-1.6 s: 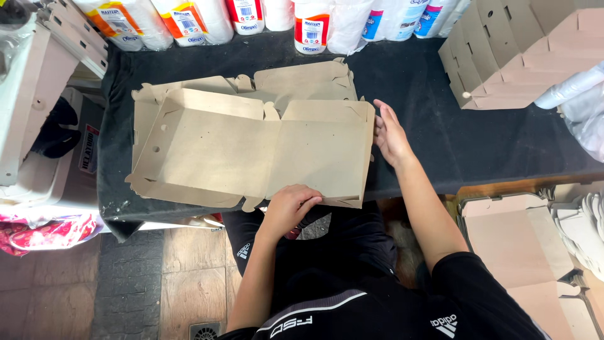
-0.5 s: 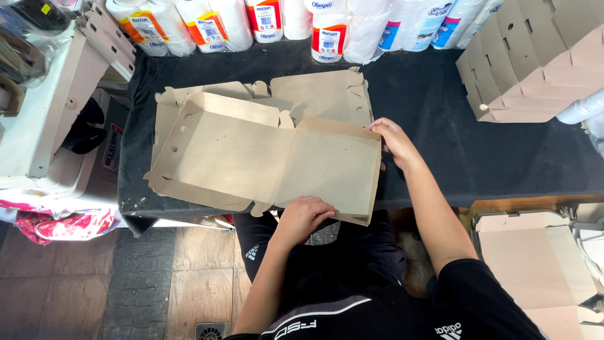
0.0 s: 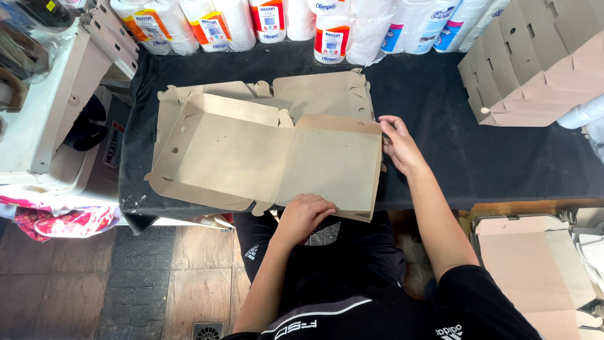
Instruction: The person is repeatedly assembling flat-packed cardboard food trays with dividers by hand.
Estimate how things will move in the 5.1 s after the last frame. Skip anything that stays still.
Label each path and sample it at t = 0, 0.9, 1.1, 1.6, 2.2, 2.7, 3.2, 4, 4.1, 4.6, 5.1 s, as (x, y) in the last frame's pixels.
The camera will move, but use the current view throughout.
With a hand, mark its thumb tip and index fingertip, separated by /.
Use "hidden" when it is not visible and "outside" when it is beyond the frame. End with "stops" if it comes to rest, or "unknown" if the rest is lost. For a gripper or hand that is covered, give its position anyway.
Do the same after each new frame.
brown cardboard clamshell box: (274, 158) (291, 154) (295, 152) (298, 145) (305, 159) (308, 158) (307, 157) (309, 158) (309, 158) (310, 156) (313, 153)
left hand: (333, 211)/(335, 210) (348, 194)/(354, 186) (326, 197)/(324, 179) (279, 208)/(280, 201) (289, 204)/(290, 204) (299, 195)/(296, 196) (305, 197)/(301, 197) (311, 201)/(306, 199) stops
right hand: (383, 124)/(381, 119) (350, 196)/(346, 182) (356, 177)/(350, 166) (361, 167)/(357, 153) (328, 184)/(320, 179) (325, 184)/(327, 174) (314, 190)/(322, 177) (314, 193)/(315, 182) (312, 193)/(314, 182) (318, 187)/(323, 176) (313, 192)/(322, 176)

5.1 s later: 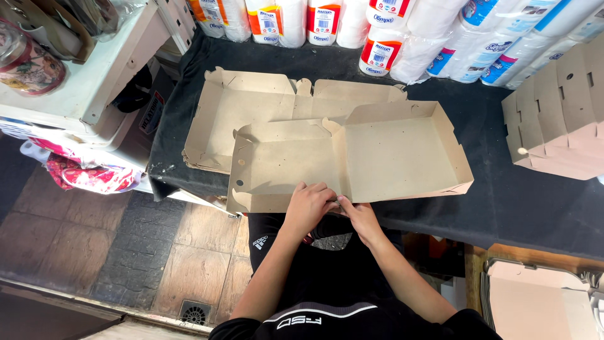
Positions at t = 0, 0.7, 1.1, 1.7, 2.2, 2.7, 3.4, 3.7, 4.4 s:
brown cardboard clamshell box: (343, 159) (346, 152) (346, 158) (350, 153) (355, 154) (370, 159) (388, 159) (396, 158) (408, 157)
left hand: (335, 206)/(332, 200) (337, 204)/(336, 196) (338, 204)/(336, 195) (284, 184)/(257, 172) (294, 184)/(281, 162) (326, 191)/(303, 164) (344, 186)/(355, 171) (359, 180)/(366, 162) (367, 167)/(373, 149)
right hand: (335, 197)/(347, 183) (340, 196)/(350, 183) (346, 193)/(353, 184) (361, 189)/(357, 183) (351, 199)/(337, 215) (345, 206)/(337, 195) (343, 193)/(353, 193) (358, 195)/(364, 204) (359, 202)/(368, 212)

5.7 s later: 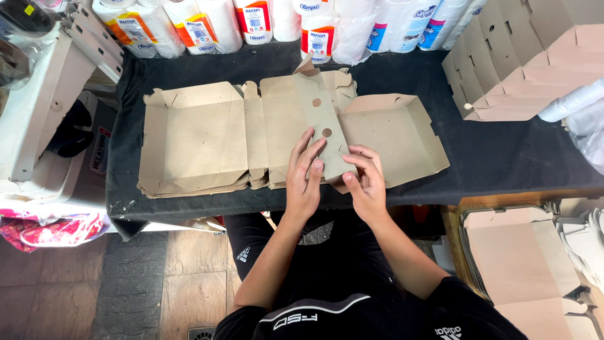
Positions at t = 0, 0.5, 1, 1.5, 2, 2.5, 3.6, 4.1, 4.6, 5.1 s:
brown cardboard clamshell box: (359, 132) (358, 134) (361, 133) (361, 133) (360, 133) (360, 134) (363, 136) (366, 137) (373, 143) (371, 143)
left hand: (318, 160)/(323, 139) (320, 156)/(320, 135) (326, 158)/(326, 136) (329, 158)/(328, 135) (327, 158)/(327, 137) (326, 160)/(328, 139) (339, 176)/(331, 146) (355, 196)/(336, 160) (357, 212)/(346, 175) (356, 210)/(344, 175)
right hand: (348, 171)/(345, 157) (343, 179)/(351, 169) (347, 177)/(360, 171) (349, 175)/(365, 173) (350, 174)/(357, 165) (351, 174)/(357, 163) (355, 175)/(360, 165) (379, 113)/(375, 100) (357, 72)/(350, 65) (345, 93)/(342, 76)

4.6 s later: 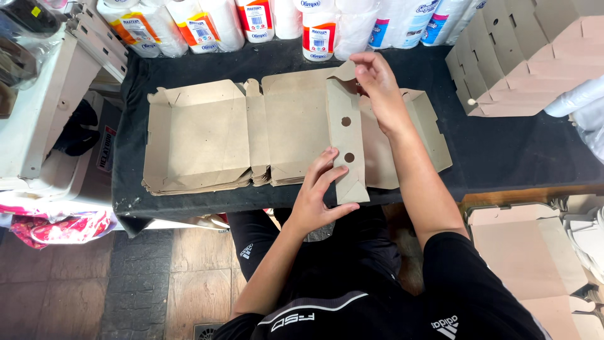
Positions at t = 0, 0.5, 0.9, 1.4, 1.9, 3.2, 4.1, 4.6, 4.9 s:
brown cardboard clamshell box: (373, 137) (372, 137) (371, 137) (366, 138) (355, 147) (340, 124) (329, 138) stops
left hand: (357, 206)/(346, 169) (357, 205)/(345, 170) (359, 202)/(345, 166) (346, 207)/(333, 173) (306, 191)/(288, 176) (263, 183)/(227, 159) (237, 190)/(239, 174) (240, 189)/(239, 173) (247, 188)/(245, 173)
right hand: (356, 65)/(350, 58) (345, 87)/(342, 70) (346, 90)/(344, 75) (349, 86)/(346, 73) (337, 109)/(330, 84) (339, 68)/(323, 65) (330, 98)/(315, 94) (330, 114)/(309, 114) (328, 114)/(311, 114)

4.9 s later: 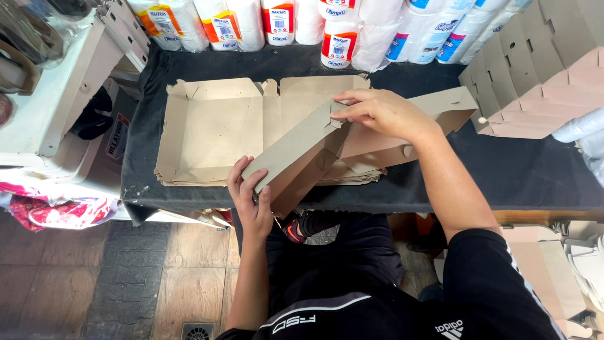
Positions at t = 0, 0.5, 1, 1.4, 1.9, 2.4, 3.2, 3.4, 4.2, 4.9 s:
brown cardboard clamshell box: (349, 144) (350, 144) (352, 145) (352, 144) (351, 142) (350, 133) (351, 130) (346, 129) (352, 132) (347, 131)
left hand: (266, 185)/(265, 170) (282, 188)/(277, 174) (293, 191)/(283, 175) (295, 191)/(284, 175) (291, 190)/(278, 169) (283, 189)/(251, 162) (296, 207)/(272, 177) (302, 200)/(275, 172) (335, 193)/(319, 162) (329, 191)/(312, 163)
right hand: (350, 119)/(334, 119) (339, 118)/(333, 108) (340, 119)/(338, 110) (339, 117)/(338, 108) (345, 109)/(342, 104) (440, 71)/(443, 63) (454, 119)/(444, 117) (434, 128)/(431, 115) (366, 168)/(379, 139) (341, 187)/(363, 149)

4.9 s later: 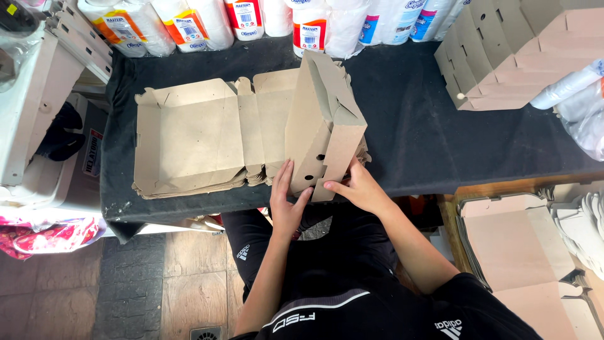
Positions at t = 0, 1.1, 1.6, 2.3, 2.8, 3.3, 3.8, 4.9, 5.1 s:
brown cardboard clamshell box: (323, 125) (282, 126) (292, 130) (424, 86) (600, 42) hidden hidden hidden hidden
left hand: (312, 188)/(291, 161) (315, 194)/(281, 173) (298, 179)/(268, 167) (371, 183)/(360, 156) (376, 187)/(375, 173) (373, 187)/(373, 174) (371, 185)/(369, 176) (324, 177)/(325, 170) (323, 176)/(324, 166)
right hand: (322, 183)/(342, 141) (316, 203)/(306, 176) (334, 192)/(334, 186) (423, 154)/(433, 139) outside outside unknown

